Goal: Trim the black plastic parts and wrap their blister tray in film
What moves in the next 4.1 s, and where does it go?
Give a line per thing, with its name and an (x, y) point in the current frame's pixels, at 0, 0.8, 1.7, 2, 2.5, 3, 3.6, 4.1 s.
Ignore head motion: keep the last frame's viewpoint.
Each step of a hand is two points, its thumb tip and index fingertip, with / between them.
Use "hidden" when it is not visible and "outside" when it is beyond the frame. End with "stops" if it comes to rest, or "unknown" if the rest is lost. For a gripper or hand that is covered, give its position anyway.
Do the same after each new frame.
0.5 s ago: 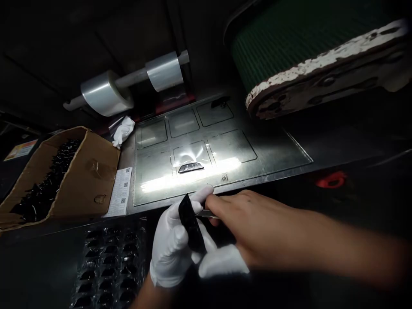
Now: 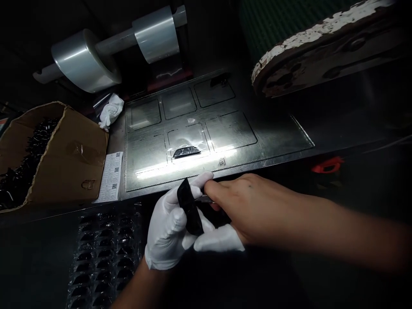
black plastic part: (190, 207) (192, 206) (197, 206) (197, 204) (199, 203) (190, 203) stops
beige utility knife: (207, 199) (210, 213) (211, 186) (210, 185) (211, 185) (213, 186) (209, 191) (211, 190)
left hand: (180, 209)/(201, 193) (184, 204)/(203, 194) (196, 205)/(206, 194) (201, 205)/(207, 194) (204, 207)/(209, 195) (192, 203)/(199, 187) (194, 203)/(196, 187) (195, 201)/(197, 184)
right hand: (208, 236)/(207, 201) (203, 239)/(218, 217) (234, 185)/(210, 181) (232, 184)/(209, 181) (237, 181)/(212, 181) (239, 193)/(207, 181) (236, 198)/(211, 191) (238, 198)/(214, 191)

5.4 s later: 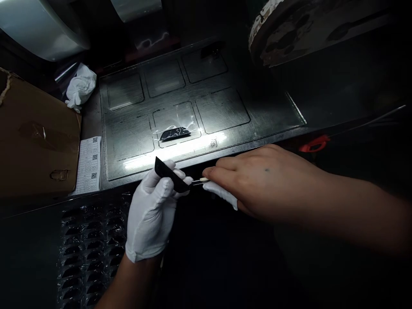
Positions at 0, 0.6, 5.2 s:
black plastic part: (171, 176) (171, 176) (219, 197)
beige utility knife: (205, 180) (210, 165) (255, 101)
left hand: (170, 173)/(174, 165) (172, 174)/(174, 166) (234, 196)/(219, 189)
right hand: (232, 182)/(208, 178) (230, 171)/(210, 163) (273, 160)/(267, 167)

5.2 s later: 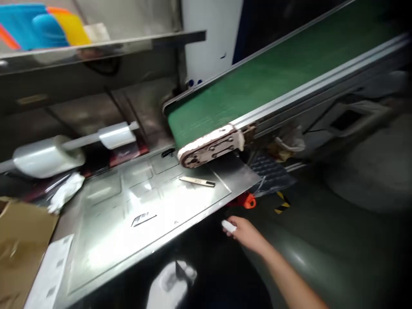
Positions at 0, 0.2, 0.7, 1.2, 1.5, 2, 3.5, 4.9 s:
black plastic part: (183, 274) (154, 258) (143, 254) (141, 206) stops
black plastic part: (144, 220) (144, 220) (144, 220) (144, 220) (144, 220) (144, 220) (144, 214) outside
beige utility knife: (198, 181) (198, 181) (198, 181) (197, 180) (196, 179) (195, 178) (189, 180) hidden
left hand: (190, 269)/(185, 263) (152, 270)/(152, 252) (150, 259)/(144, 250) (116, 249)/(116, 237) (118, 249)/(117, 237) (114, 247)/(118, 241) (135, 219)/(143, 215) outside
right hand: (223, 219)/(222, 225) (188, 258)/(183, 248) (155, 265)/(150, 263) (156, 197)/(151, 200) (149, 198)/(150, 200) (205, 180)/(201, 176) (210, 185)/(193, 176) outside/(150, 308)

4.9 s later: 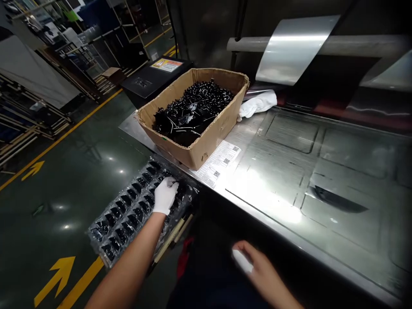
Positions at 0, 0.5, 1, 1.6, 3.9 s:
black plastic part: (173, 182) (171, 180) (146, 184) (158, 193) hidden
left hand: (177, 181)/(175, 182) (175, 177)/(174, 179) (145, 181)/(146, 181) (153, 188)/(153, 188) (344, 205)/(329, 209)

